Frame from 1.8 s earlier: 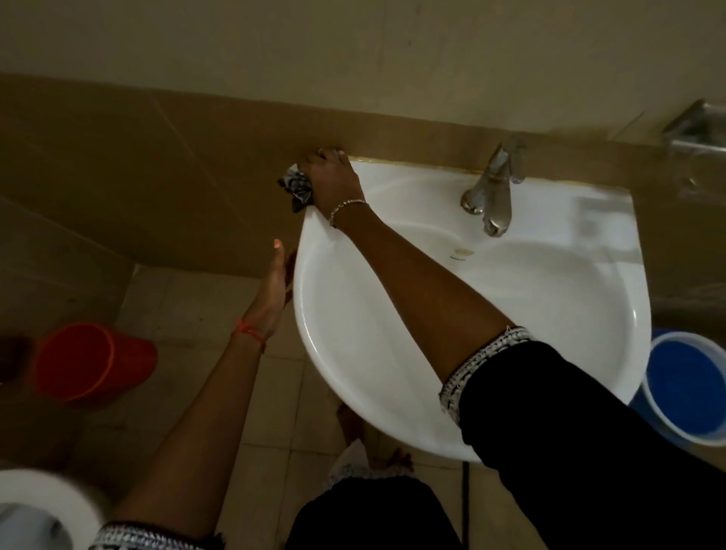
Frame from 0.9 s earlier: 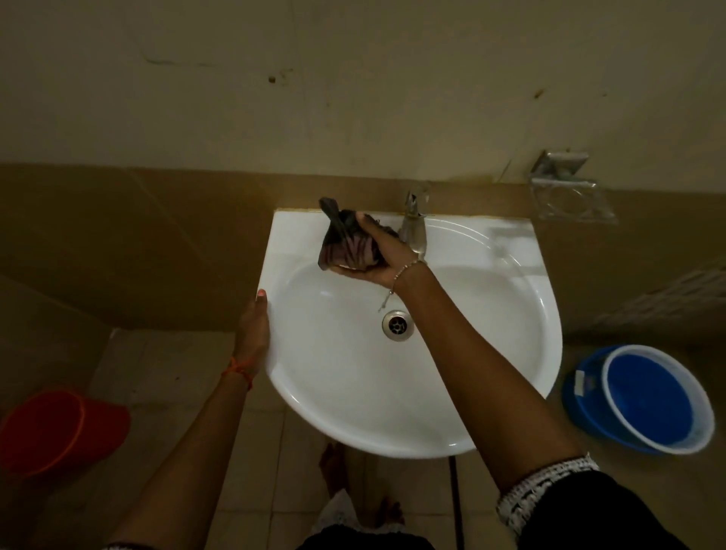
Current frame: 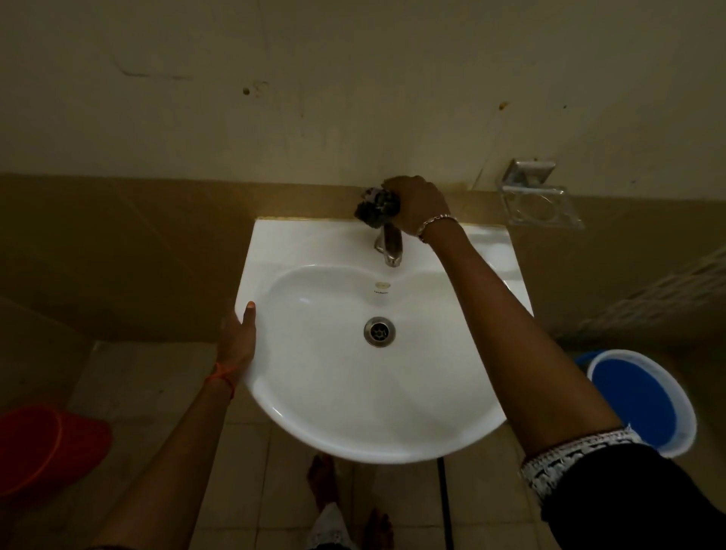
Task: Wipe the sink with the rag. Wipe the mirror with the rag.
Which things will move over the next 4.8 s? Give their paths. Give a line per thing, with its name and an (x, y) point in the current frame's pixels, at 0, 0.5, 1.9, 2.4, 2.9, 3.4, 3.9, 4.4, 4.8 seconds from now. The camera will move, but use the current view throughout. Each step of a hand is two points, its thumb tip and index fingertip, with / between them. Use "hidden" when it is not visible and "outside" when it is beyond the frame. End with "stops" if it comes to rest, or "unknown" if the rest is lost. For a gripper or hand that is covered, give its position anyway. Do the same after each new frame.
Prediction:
dark plaid rag: (379, 206) (376, 278) (368, 286) (378, 305) outside hidden hidden hidden hidden
left hand: (251, 302)/(242, 294) (254, 300)/(236, 300) (265, 309)/(244, 299) (261, 301)/(238, 298) (199, 157)/(151, 145) unknown
right hand: (388, 211)/(383, 188) (390, 265)/(386, 261) (383, 296)/(379, 277) (374, 317)/(362, 298) (321, 27)/outside unknown

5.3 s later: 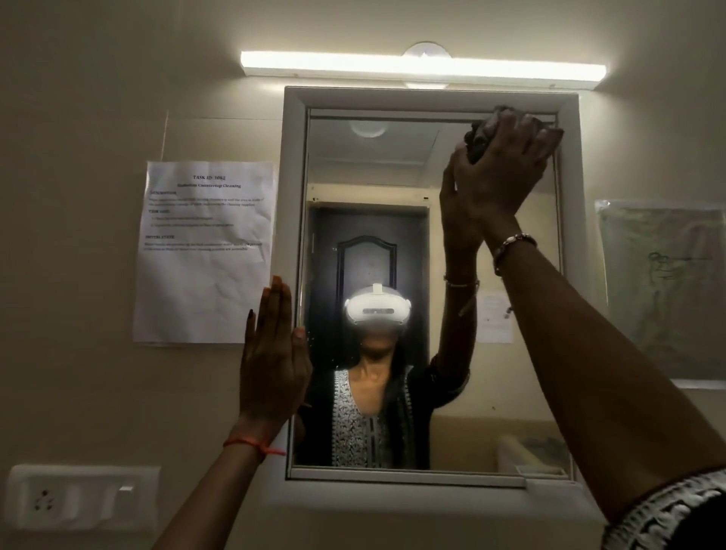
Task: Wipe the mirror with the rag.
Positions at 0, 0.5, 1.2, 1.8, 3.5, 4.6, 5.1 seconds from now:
dark plaid rag: (504, 135) (326, 144) (536, 174) (336, 177) (346, 235) (332, 260) (433, 297)
right hand: (466, 141)/(509, 111) (290, 170)/(306, 138) (513, 188)/(529, 166) (281, 193)/(303, 165) (336, 278)/(330, 244) (291, 290)/(304, 264) (412, 336)/(411, 305)

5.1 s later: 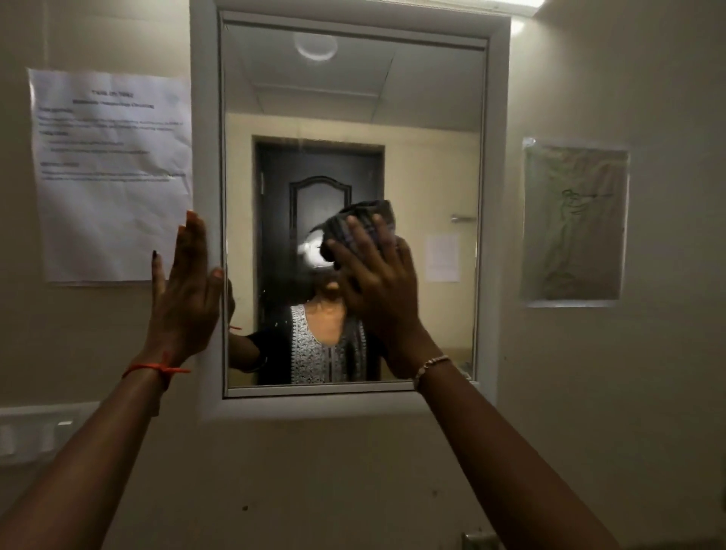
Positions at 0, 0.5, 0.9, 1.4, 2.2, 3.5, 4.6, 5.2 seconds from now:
dark plaid rag: (360, 228) (459, 251) (296, 259) (259, 341) (305, 284) (378, 364) (429, 285) (462, 344)
left hand: (223, 269)/(200, 218) (220, 270)/(197, 219) (218, 265)/(194, 218) (218, 266)/(196, 220) (221, 267)/(195, 220) (221, 264)/(190, 232) (220, 271)/(191, 238) (218, 271)/(189, 238)
right hand: (339, 266)/(338, 236) (425, 262)/(444, 238) (262, 286)/(266, 253) (256, 386)/(236, 356) (298, 331)/(280, 299) (377, 400)/(354, 373) (417, 316)/(413, 282) (452, 372)/(446, 339)

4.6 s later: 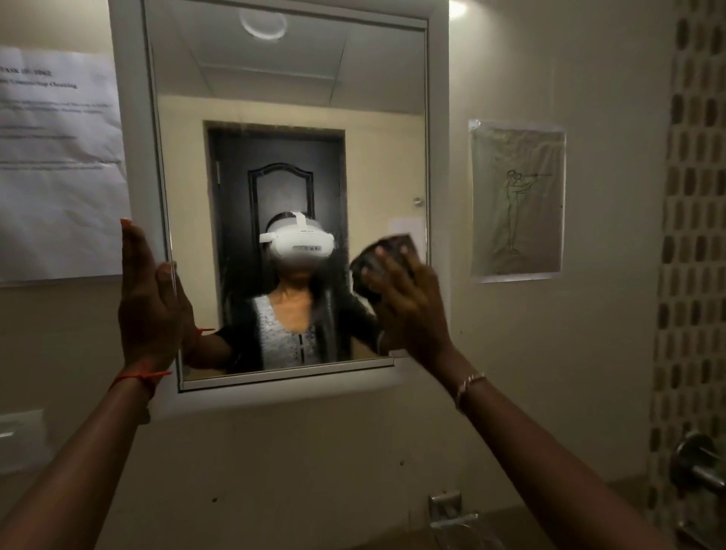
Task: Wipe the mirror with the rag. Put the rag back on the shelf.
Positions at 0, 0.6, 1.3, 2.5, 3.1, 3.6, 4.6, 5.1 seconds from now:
dark plaid rag: (383, 265) (417, 321) (366, 360) outside outside outside outside (446, 543)
left hand: (166, 262)/(130, 228) (164, 261)/(127, 229) (164, 265)/(128, 230) outside outside outside outside (401, 533)/(408, 532)
right hand: (374, 296)/(367, 263) (408, 347)/(402, 317) (364, 353)/(362, 345) outside outside outside outside (499, 515)/(490, 517)

